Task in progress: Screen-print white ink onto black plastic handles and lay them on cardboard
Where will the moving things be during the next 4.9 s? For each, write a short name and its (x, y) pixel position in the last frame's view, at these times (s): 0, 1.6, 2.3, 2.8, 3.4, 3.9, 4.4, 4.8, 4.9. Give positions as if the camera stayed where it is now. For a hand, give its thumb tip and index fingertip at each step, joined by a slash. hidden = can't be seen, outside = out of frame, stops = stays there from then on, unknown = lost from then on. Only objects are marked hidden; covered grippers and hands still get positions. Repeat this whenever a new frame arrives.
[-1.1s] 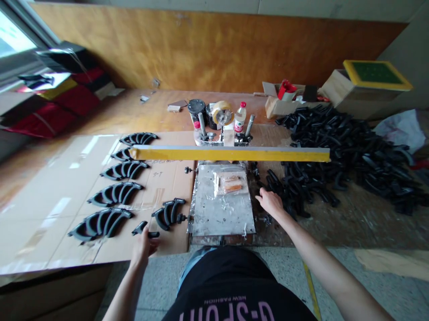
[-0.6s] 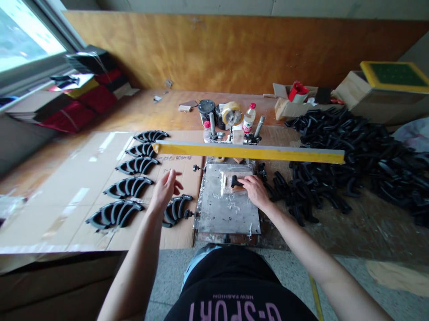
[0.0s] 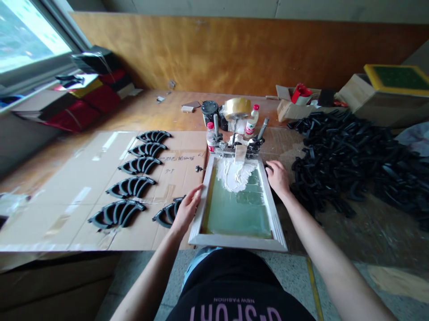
screen-printing frame with yellow edge: (237, 200) (254, 158) (260, 149) stops
bunch of black plastic handles: (172, 211) (172, 211) (172, 211) (172, 211) (172, 211) (172, 211) (174, 203) stops
black plastic handle: (161, 218) (161, 218) (161, 218) (161, 218) (155, 212) stops
black plastic handle: hidden (235, 184) (157, 223) (152, 221) (147, 219) (149, 217) stops
black plastic handle: hidden hidden (282, 182) (272, 183) (236, 182) stops
left hand: (200, 192)/(203, 187) (188, 153)/(201, 153) (165, 223)/(172, 227) unknown

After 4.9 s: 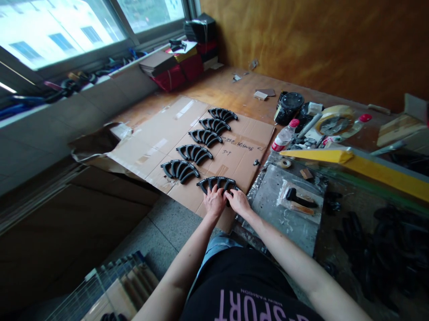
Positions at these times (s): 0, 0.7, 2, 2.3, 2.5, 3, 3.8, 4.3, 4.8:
screen-printing frame with yellow edge: (357, 169) (357, 169) (357, 169) (357, 169) (357, 169) (302, 211) (282, 213) (286, 214) (346, 176)
small wooden squeegee: (332, 154) (332, 154) (332, 154) (332, 154) (332, 154) (332, 154) (319, 212) (325, 195) (373, 157)
bunch of black plastic handles: (224, 184) (224, 182) (253, 123) stops
black plastic handle: (211, 183) (211, 182) (242, 121) stops
black plastic handle: (204, 185) (204, 185) (236, 122) stops
left hand: (225, 193)/(223, 190) (229, 195)/(222, 189) (256, 135)/(252, 126) (251, 146)/(249, 139) (254, 153)/(251, 151) (288, 178)/(285, 180) (268, 196)/(263, 186) (273, 196)/(266, 185) (301, 152)/(298, 154)
right hand: (227, 193)/(230, 192) (229, 192)/(232, 188) (222, 203)/(222, 196) (220, 209)/(224, 195) (235, 204)/(236, 198) (357, 222)/(350, 216) (309, 210)/(305, 212) (307, 193)/(307, 184) (325, 202)/(329, 193)

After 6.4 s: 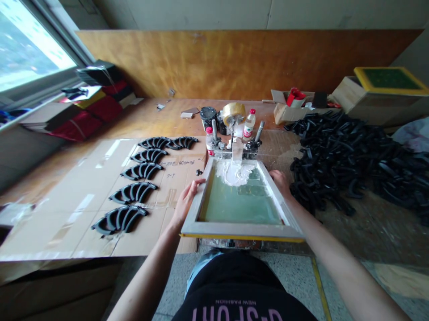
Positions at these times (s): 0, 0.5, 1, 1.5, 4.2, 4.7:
screen-printing frame with yellow edge: (239, 196) (236, 201) (236, 201) (241, 187) (245, 156) (245, 156)
small wooden squeegee: (237, 151) (234, 176) (236, 189) (237, 145) stops
black plastic handle: hidden hidden hidden hidden (281, 193) (238, 185)
left hand: (197, 183)/(204, 182) (207, 200)/(205, 193) (207, 199)/(205, 192) (193, 172)/(202, 175) (180, 207)/(176, 216) (175, 191)/(174, 193)

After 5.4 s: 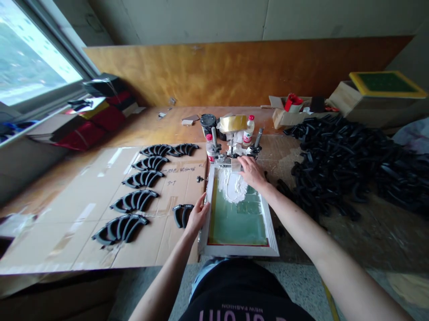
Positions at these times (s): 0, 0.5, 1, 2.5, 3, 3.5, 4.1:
screen-printing frame with yellow edge: (237, 208) (236, 209) (238, 209) (244, 168) (247, 164) (242, 204) (238, 209)
small wooden squeegee: (237, 165) (235, 193) (238, 192) (238, 152) (238, 152) (238, 152) (235, 194)
black plastic handle: hidden hidden hidden (287, 184) (240, 189) hidden hidden
right hand: (241, 171)/(239, 160) (240, 194)/(237, 196) (237, 193)/(234, 193) (280, 189)/(281, 184) (243, 194)/(237, 191) (263, 177)/(259, 174) (241, 194)/(238, 197)

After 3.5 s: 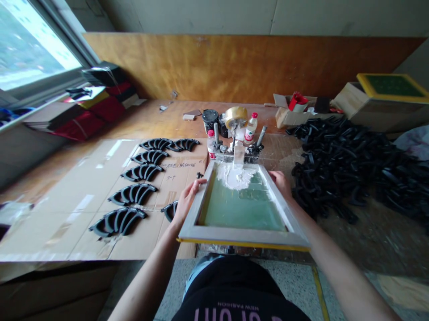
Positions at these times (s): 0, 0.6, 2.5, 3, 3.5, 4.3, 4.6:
screen-printing frame with yellow edge: (241, 202) (237, 207) (244, 168) (248, 163) (237, 206) stops
small wooden squeegee: (239, 154) (236, 192) (239, 148) (239, 148) (239, 148) (237, 194) (239, 157)
black plastic handle: hidden hidden (287, 189) (237, 189) hidden hidden hidden
left hand: (200, 183)/(207, 183) (208, 200)/(206, 194) unknown
right hand: (264, 176)/(260, 173) (240, 192)/(237, 195) (286, 188)/(281, 186) (238, 193)/(234, 191) (255, 167)/(255, 156) (239, 193)/(234, 195) (242, 160)/(240, 148)

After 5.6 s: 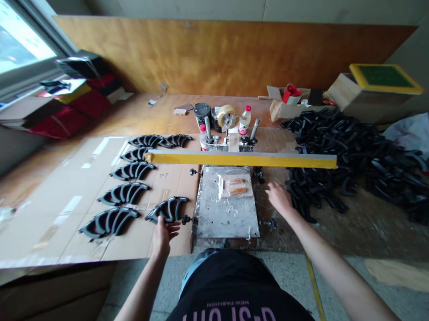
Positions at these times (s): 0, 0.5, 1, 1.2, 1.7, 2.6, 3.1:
black plastic handle: (180, 206) (180, 206) (180, 206) (180, 206) (181, 202) (178, 199) (171, 187)
black plastic handle: (172, 207) (172, 207) (172, 207) (172, 207) (172, 207) (169, 200) (162, 187)
black plastic handle: (164, 210) (164, 210) (164, 210) (164, 210) (159, 209) (160, 202) (152, 187)
black plastic handle: (157, 213) (157, 213) (157, 213) (157, 213) (147, 215) (150, 207) (142, 191)
black plastic handle: (153, 218) (147, 226) (143, 224) (142, 223) (137, 224) (140, 215) (132, 197)
black plastic handle: hidden (269, 180) (231, 183) stops
left hand: (166, 216)/(178, 222) (150, 224)/(162, 231) unknown
right hand: (266, 194)/(265, 192) (264, 183)/(267, 183) (227, 191)/(222, 187) (194, 206)/(189, 204) (174, 209)/(180, 210) (174, 211)/(175, 206) (168, 219)/(174, 214)

